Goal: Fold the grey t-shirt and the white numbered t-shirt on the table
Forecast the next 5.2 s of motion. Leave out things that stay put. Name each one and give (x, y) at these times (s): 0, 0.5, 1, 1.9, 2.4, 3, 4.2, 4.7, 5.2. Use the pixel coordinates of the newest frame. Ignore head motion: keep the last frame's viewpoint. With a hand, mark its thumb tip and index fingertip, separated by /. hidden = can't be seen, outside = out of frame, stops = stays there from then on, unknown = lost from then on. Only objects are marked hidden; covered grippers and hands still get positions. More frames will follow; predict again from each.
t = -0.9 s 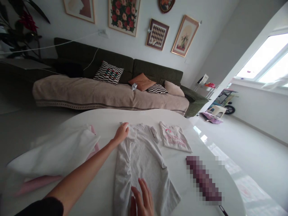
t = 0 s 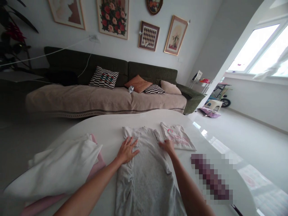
grey t-shirt with blue print: (145, 169) (144, 167) (143, 172) (139, 175) (139, 170) (138, 170) (140, 176) (134, 197) (135, 172)
left hand: (139, 151)/(138, 141) (139, 151)/(138, 141) (139, 151)/(138, 141) (139, 152)/(138, 141) (141, 131)/(139, 129) (142, 131)/(140, 128) (142, 198)/(139, 172) outside (124, 145)/(123, 144)
right hand: (161, 139)/(163, 139) (160, 135)/(162, 134) (161, 166)/(162, 160) (152, 197)/(154, 178) (152, 197)/(156, 179) (152, 198)/(156, 179) outside/(152, 190) outside (146, 148)/(148, 147)

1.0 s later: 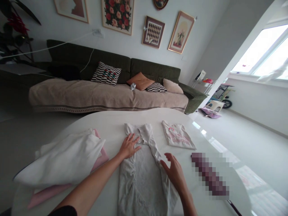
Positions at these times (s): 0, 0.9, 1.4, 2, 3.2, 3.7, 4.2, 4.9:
grey t-shirt with blue print: (144, 167) (140, 170) (140, 165) (140, 165) (141, 171) (136, 189) (136, 166) (134, 167)
left hand: (140, 147)/(139, 137) (140, 148)/(139, 138) (143, 128)/(141, 126) (143, 128)/(142, 125) (144, 191)/(140, 166) outside (126, 140)/(126, 140) (133, 152)/(131, 143)
right hand: (162, 162)/(163, 156) (153, 190)/(154, 173) (152, 190)/(157, 174) (152, 192)/(157, 174) outside/(153, 184) outside (148, 144)/(149, 144) (141, 149)/(144, 141)

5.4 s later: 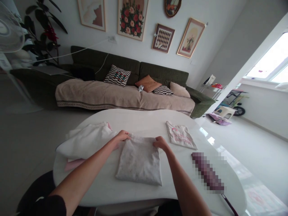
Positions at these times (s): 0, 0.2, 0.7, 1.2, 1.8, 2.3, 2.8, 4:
grey t-shirt with blue print: (140, 160) (144, 139) (144, 159) (142, 159) (146, 160) (152, 160) (150, 170) (181, 135)
left hand: (133, 132)/(132, 131) (133, 129)/(133, 126) (133, 159)/(136, 153) (141, 149)/(139, 140) (133, 147)/(131, 146) (141, 155)/(142, 155) (137, 166)/(137, 164) (173, 139)/(171, 137)
right hand: (152, 138)/(153, 136) (162, 133)/(161, 130) (160, 172)/(157, 164) (150, 153)/(155, 145) (136, 178)/(131, 176) (171, 176)/(172, 173) (163, 178)/(164, 178) (196, 146)/(199, 144)

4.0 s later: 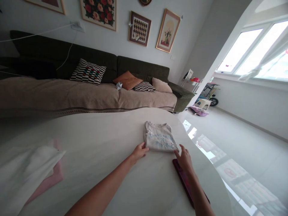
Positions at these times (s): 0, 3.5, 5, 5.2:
grey t-shirt with blue print: (160, 138) (130, 205) stops

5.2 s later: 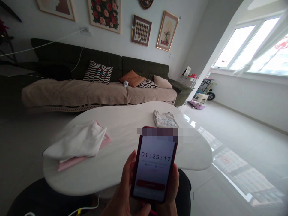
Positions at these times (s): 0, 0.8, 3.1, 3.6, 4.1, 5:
phone in maroon case with strap: (154, 166) (156, 164) (158, 164) (160, 165) (164, 165) (196, 146)
left hand: (146, 201)/(132, 153) (146, 200)/(132, 152) (152, 189)/(133, 150) (152, 188)/(139, 153) (154, 189)/(139, 153) unknown

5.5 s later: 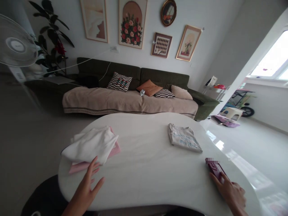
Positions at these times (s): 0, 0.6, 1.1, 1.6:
phone in maroon case with strap: (218, 172) (211, 166) (206, 161) (206, 165)
white t-shirt with navy trim: (91, 146) (91, 146) (90, 143) (131, 171)
left hand: (102, 174)/(96, 159) (106, 155)/(100, 145) (104, 154)/(107, 148) (140, 211)/(149, 189)

